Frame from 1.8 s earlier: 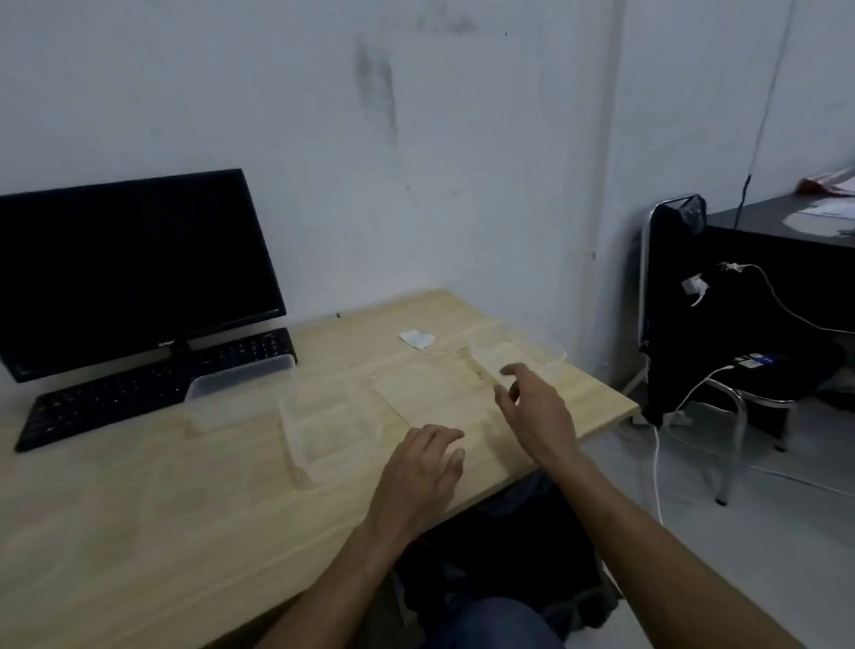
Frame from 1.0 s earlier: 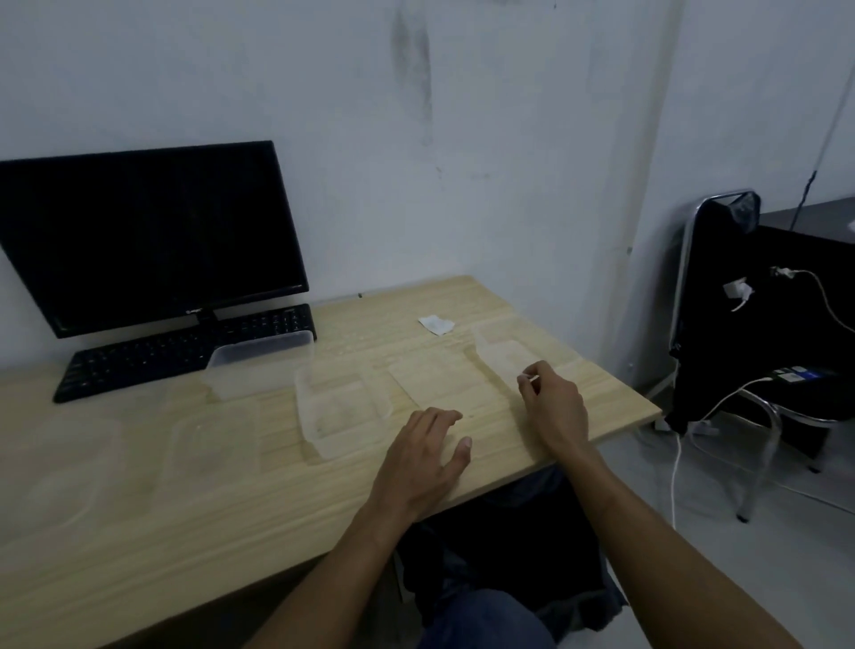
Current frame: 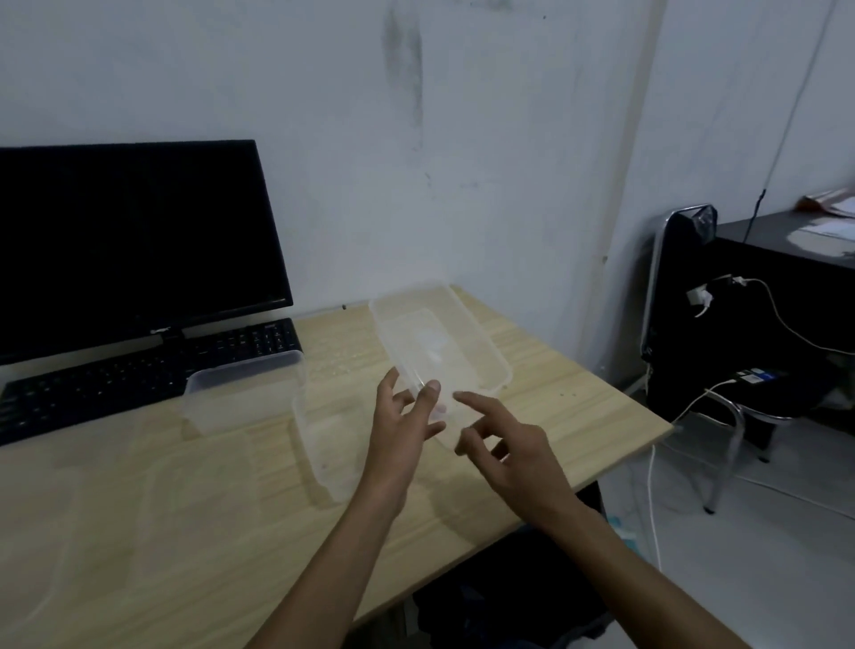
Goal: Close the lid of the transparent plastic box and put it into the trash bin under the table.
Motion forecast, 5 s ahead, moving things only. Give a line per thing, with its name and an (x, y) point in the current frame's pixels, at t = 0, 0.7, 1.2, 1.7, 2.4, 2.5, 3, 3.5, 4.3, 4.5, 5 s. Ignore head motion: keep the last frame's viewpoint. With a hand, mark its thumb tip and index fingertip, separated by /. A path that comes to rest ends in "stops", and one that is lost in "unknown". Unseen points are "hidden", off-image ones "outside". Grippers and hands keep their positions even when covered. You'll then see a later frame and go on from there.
transparent plastic box: (438, 348) (377, 353) (373, 384) (377, 407) (383, 415) (387, 417) (409, 432) (413, 434) (382, 419) (384, 411) (393, 400)
transparent plastic lid: (454, 403) (454, 403) (480, 419) (471, 418) (458, 383) (485, 384) (516, 370) (415, 426) (379, 416) (382, 411) (392, 400)
left hand: (436, 381)/(403, 361) (360, 388)/(343, 364) (352, 424)/(339, 393) (357, 446)/(337, 413) (360, 453)/(342, 419) (363, 455)/(345, 423) (390, 475)/(365, 428) (396, 497)/(368, 439) (351, 473)/(354, 429) (363, 471)/(355, 415) (391, 499)/(365, 411)
right hand: (463, 431)/(455, 396) (437, 437)/(458, 399) (462, 446)/(468, 441) (470, 449)/(473, 452) (500, 426)/(496, 428) (527, 414)/(517, 419) (584, 396)/(576, 408) (492, 426)/(489, 438) (454, 434)/(438, 412) (469, 440)/(442, 405) (476, 444)/(454, 395)

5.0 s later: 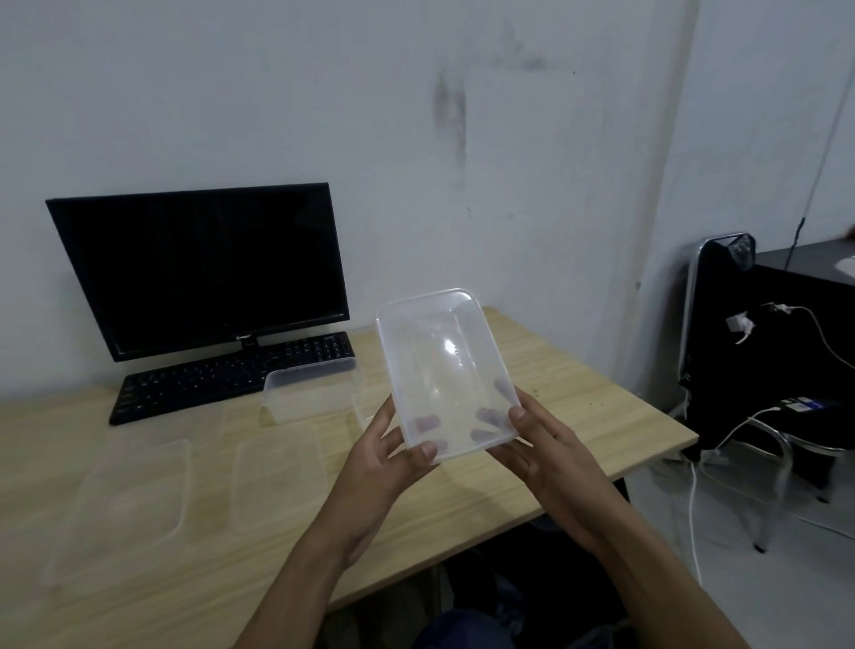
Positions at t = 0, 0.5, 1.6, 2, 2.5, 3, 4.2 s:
transparent plastic box: (446, 376) (451, 366) (634, 421) (674, 482) (676, 557) (636, 563) (638, 538)
transparent plastic lid: (446, 373) (451, 364) (639, 419) (679, 481) (676, 557) (636, 561) (638, 537)
left hand: (444, 450)/(423, 389) (454, 452)/(418, 380) (602, 492)/(606, 466) (614, 580)/(613, 577) (582, 636)/(565, 611) (585, 605)/(579, 615) (572, 565)/(565, 577)
right hand: (510, 413)/(493, 379) (502, 417)/(492, 378) (678, 473)/(665, 450) (721, 540)/(695, 517) (736, 601)/(713, 565) (685, 603)/(677, 592) (677, 546)/(687, 543)

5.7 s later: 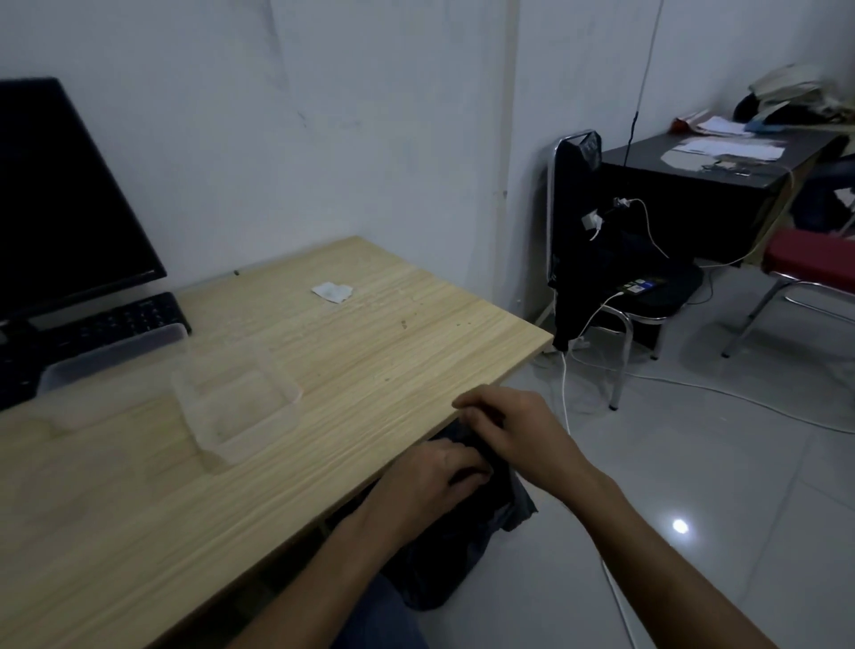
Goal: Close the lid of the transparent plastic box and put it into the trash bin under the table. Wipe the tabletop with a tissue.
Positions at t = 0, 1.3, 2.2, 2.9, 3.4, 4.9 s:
white tissue: (331, 292) (326, 288) (406, 348) (440, 342) (415, 342) (454, 295)
left hand: (485, 474)/(489, 465) (253, 330)/(267, 321) (373, 356)/(384, 350) (398, 381)/(401, 369) (397, 385)/(394, 370) (394, 380)/(391, 360)
right hand: (466, 410)/(453, 404) (321, 313)/(331, 314) (429, 338)/(428, 333) (444, 377)/(439, 345) (408, 381)/(412, 342) (439, 317)/(450, 294)

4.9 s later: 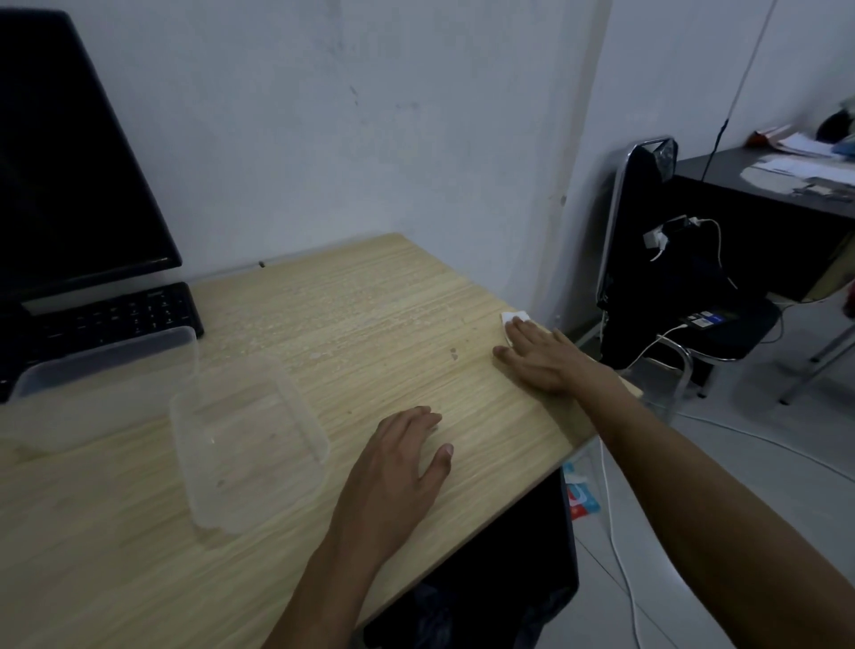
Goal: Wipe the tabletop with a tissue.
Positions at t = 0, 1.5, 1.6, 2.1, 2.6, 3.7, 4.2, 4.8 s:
white tissue: (516, 322) (456, 385) (454, 385) (426, 355) (439, 360) (525, 332) (468, 357) (515, 318)
left hand: (448, 441)/(444, 409) (444, 440)/(444, 408) (445, 441)/(444, 408) (430, 433)/(436, 413) (449, 440)/(442, 413) stops
right hand: (497, 349)/(509, 320) (463, 436)/(451, 386) (463, 438)/(451, 387) (428, 396)/(421, 359) (439, 400)/(432, 361) (521, 360)/(522, 330) (474, 397)/(464, 357) (509, 342)/(510, 315)

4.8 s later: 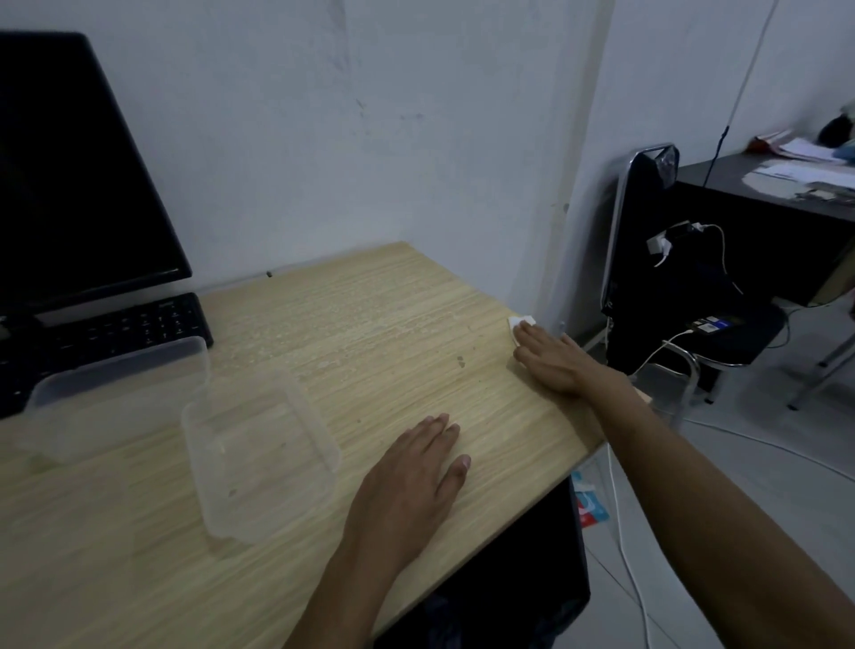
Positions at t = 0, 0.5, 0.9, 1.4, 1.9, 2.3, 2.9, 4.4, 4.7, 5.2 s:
white tissue: (522, 325) (479, 357) (541, 335) (538, 353) (552, 337) (538, 367) (476, 406) (459, 408) (446, 385) (484, 386)
left hand: (465, 451)/(459, 406) (463, 449)/(461, 411) (463, 449)/(460, 415) (461, 450)/(459, 416) (461, 452)/(460, 415) (463, 454)/(460, 417) (460, 450)/(456, 412) (447, 448)/(445, 415) (438, 437)/(435, 406) (446, 444)/(437, 406)
right hand: (517, 349)/(517, 323) (488, 395)/(478, 359) (533, 366)/(535, 335) (538, 391)/(535, 353) (549, 367)/(552, 338) (537, 411)/(536, 368) (484, 457)/(473, 407) (462, 455)/(455, 411) (449, 422)/(440, 387) (496, 428)/(481, 389)

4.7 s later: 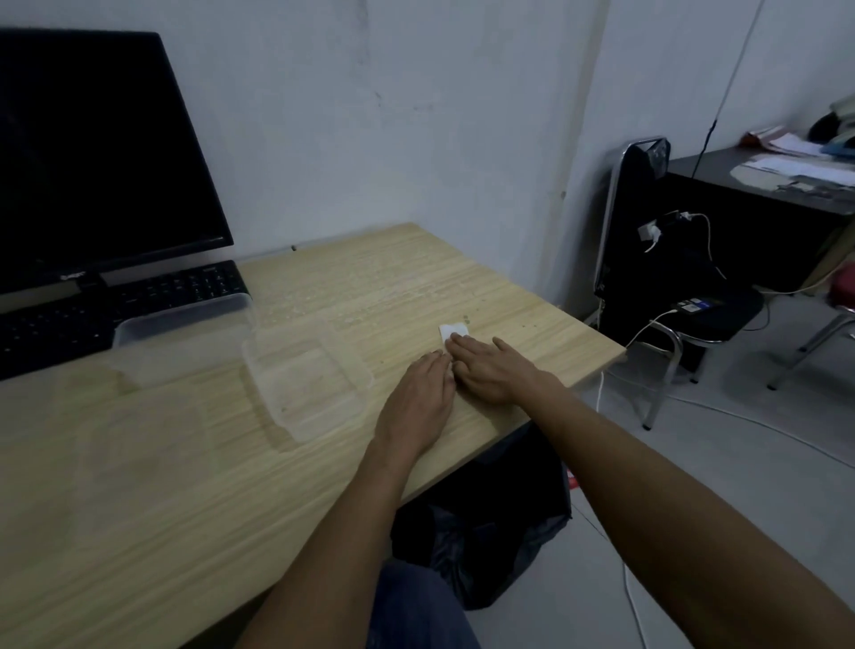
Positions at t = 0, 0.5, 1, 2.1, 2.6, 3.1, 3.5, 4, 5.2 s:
white tissue: (454, 333) (486, 334) (453, 317) (450, 340) (420, 356) (409, 344) (414, 356) (403, 325) (435, 350)
left hand: (449, 368)/(445, 348) (455, 375)/(447, 349) (454, 372)/(446, 344) (472, 369)/(451, 333) (452, 376)/(429, 346) (444, 358)/(419, 335) (451, 372)/(424, 347) (437, 336)/(411, 320) (468, 367)/(443, 344)
right hand: (457, 362)/(449, 336) (495, 366)/(483, 338) (464, 345)/(448, 322) (495, 353)/(482, 334) (494, 356)/(478, 334) (492, 355)/(479, 331) (490, 358)/(470, 336) stops

